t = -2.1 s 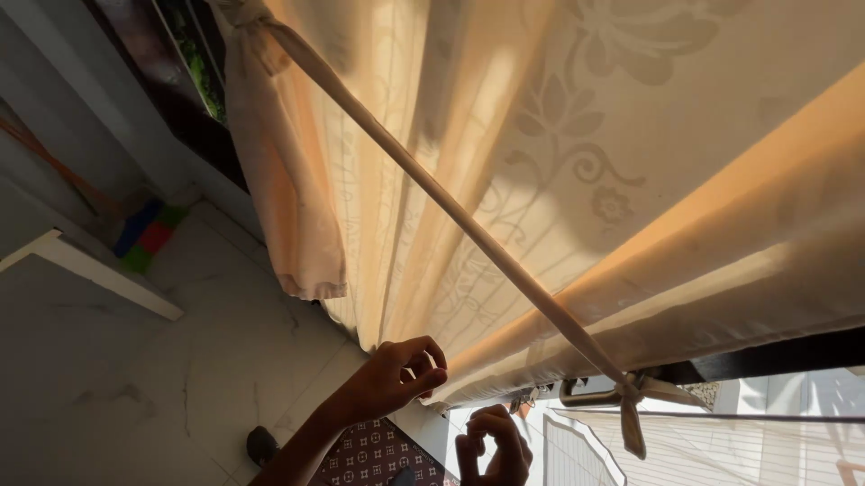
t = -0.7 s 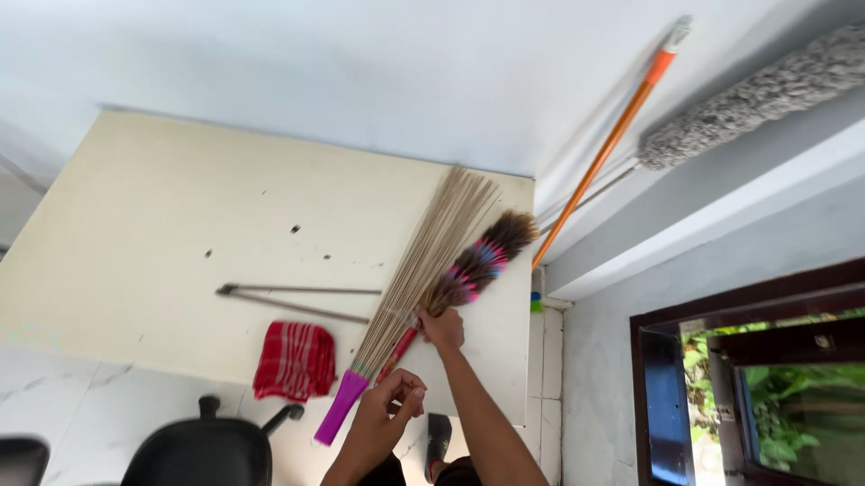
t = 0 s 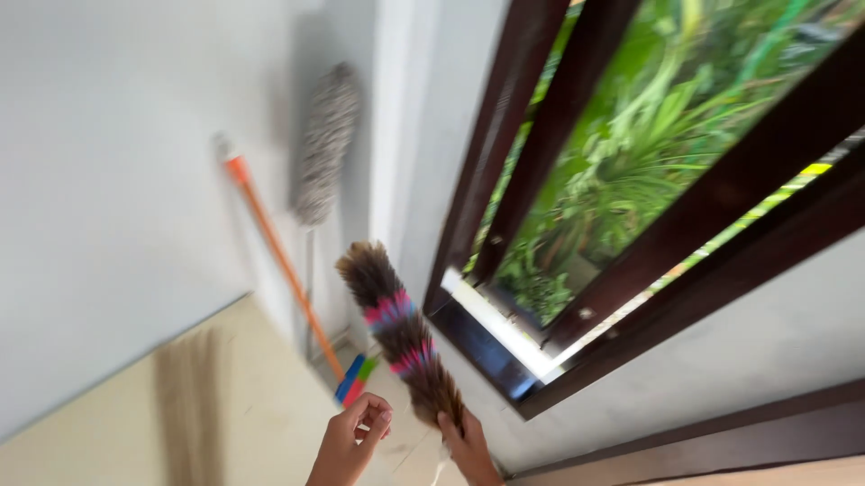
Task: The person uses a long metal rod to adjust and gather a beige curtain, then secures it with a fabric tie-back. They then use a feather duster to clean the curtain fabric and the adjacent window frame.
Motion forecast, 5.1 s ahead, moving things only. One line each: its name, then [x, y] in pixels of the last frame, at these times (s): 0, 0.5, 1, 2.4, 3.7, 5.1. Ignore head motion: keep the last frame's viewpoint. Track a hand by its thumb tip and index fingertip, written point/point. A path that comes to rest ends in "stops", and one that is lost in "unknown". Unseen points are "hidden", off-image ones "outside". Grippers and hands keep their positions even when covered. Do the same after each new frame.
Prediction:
brown feather duster with pink and blue bands: [403, 340] [547, 272] [724, 156] outside outside [634, 115]
left hand: [388, 411]/[386, 412] [573, 251]/[576, 241] [723, 141]/[680, 128] [680, 13]/outside [650, 50]/[655, 7] [597, 110]/[594, 86]
right hand: [443, 416]/[439, 409] [534, 352]/[541, 334] unknown

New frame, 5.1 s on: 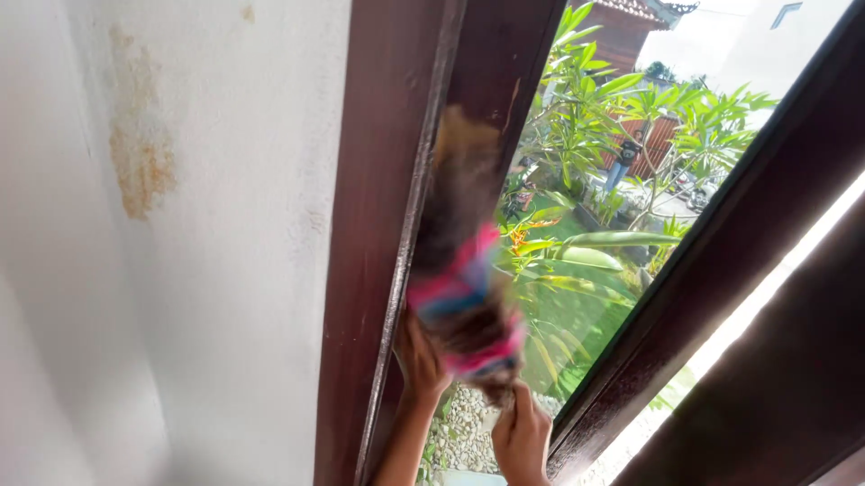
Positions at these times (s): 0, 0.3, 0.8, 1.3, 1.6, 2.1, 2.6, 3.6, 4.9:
brown feather duster with pink and blue bands: [464, 304] [654, 341] [625, 360] [612, 347] [694, 363] [457, 367] [565, 399] [450, 456] outside
left hand: [434, 334]/[414, 299] [432, 342]/[412, 310] [452, 341]/[442, 323] [445, 334]/[435, 317] [434, 333]/[414, 300] [392, 353]/[364, 314] [368, 405]/[345, 358] [359, 413]/[312, 381] outside
right hand: [519, 393]/[521, 384] [556, 410]/[559, 407] [532, 426]/[528, 414] [537, 426]/[535, 419] [581, 425]/[580, 418] [522, 447]/[515, 445] [519, 480]/[520, 462] outside outside

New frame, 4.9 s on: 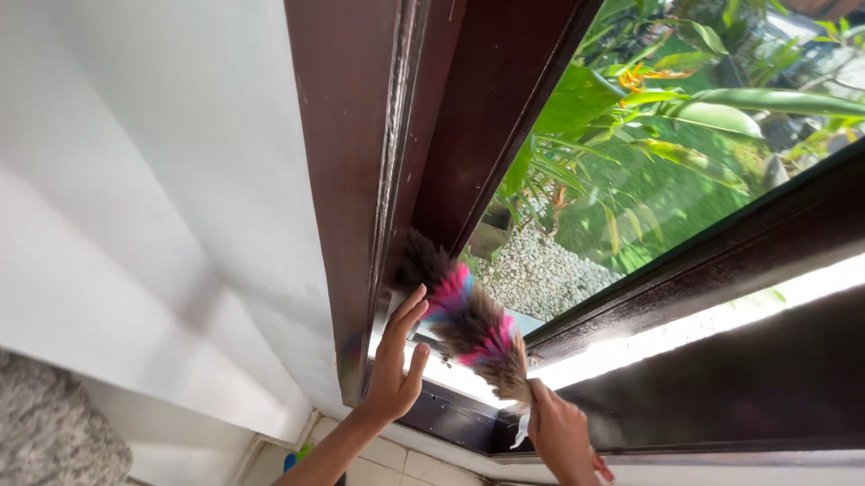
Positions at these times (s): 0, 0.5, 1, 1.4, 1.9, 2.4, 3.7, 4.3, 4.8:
brown feather duster with pink and blue bands: [469, 321] [462, 306] [502, 298] [550, 353] [569, 394] [524, 389] [421, 404] [424, 423] [423, 421]
left hand: [427, 341]/[426, 302] [421, 344]/[426, 301] [449, 297]/[436, 250] [454, 286]/[426, 239] [449, 280]/[422, 238] [454, 283]/[435, 244] [458, 292]/[438, 258] stops
right hand: [536, 403]/[531, 383] [523, 345]/[515, 322] [583, 299]/[585, 295] [613, 346]/[617, 339] [625, 387]/[629, 386] [564, 398]/[579, 395] [445, 450]/[448, 444] [437, 469]/[446, 471] [432, 460]/[451, 464]

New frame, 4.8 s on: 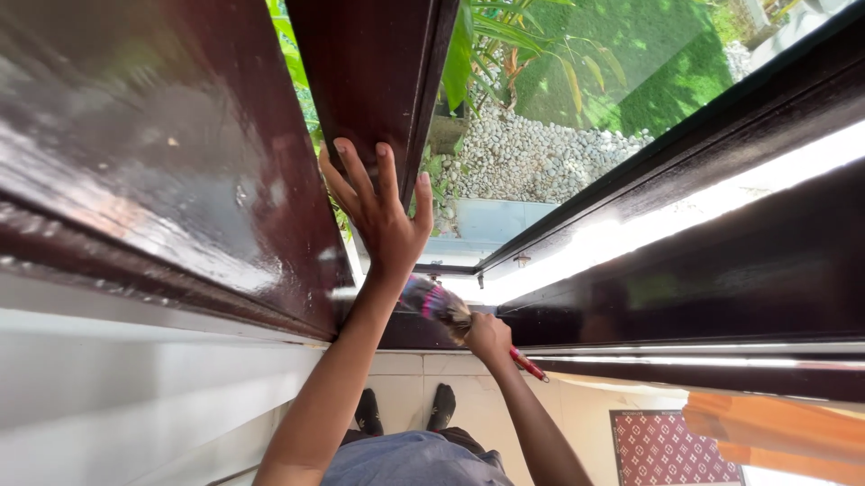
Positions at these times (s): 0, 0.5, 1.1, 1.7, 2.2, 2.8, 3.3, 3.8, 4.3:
brown feather duster with pink and blue bands: [437, 304] [493, 295] [519, 306] [478, 263] [458, 273] [495, 279] [466, 273] [452, 271] [447, 276]
left hand: [422, 173]/[385, 144] [424, 169]/[388, 135] [431, 178]/[386, 132] [424, 184]/[385, 141] [428, 185]/[391, 143] [426, 190]/[389, 157] [426, 191]/[385, 151] [429, 198]/[400, 160] [415, 192]/[379, 150]
right hand: [458, 331]/[476, 326] [550, 332]/[549, 322] [594, 375]/[583, 357] [512, 269]/[524, 260] [486, 266]/[491, 256] [502, 294]/[494, 287] [478, 278]/[494, 273] [489, 275]/[505, 278] [548, 287]/[531, 279]

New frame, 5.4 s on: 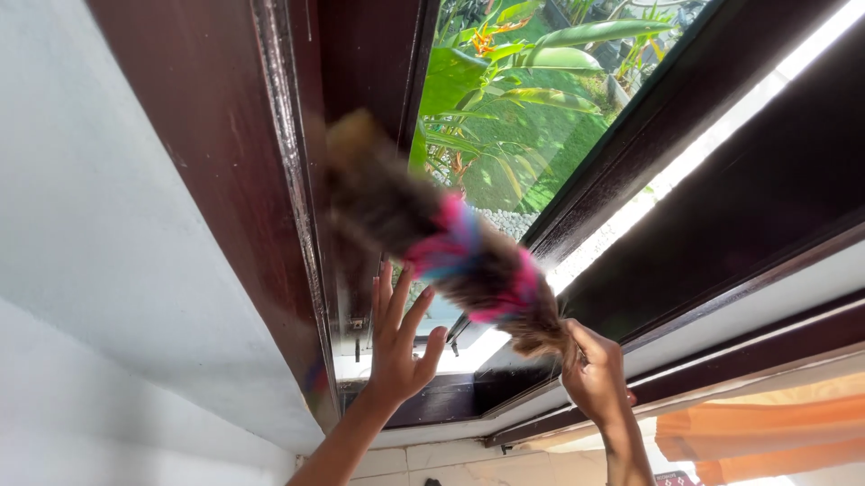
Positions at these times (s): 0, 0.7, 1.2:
brown feather duster with pink and blue bands: [466, 263] [619, 235] [497, 311]
left hand: [443, 326]/[434, 286] [436, 276]/[421, 238] [421, 269]/[400, 233]
right hand: [564, 333]/[552, 324] [553, 317]/[569, 311] [472, 346]/[461, 353]

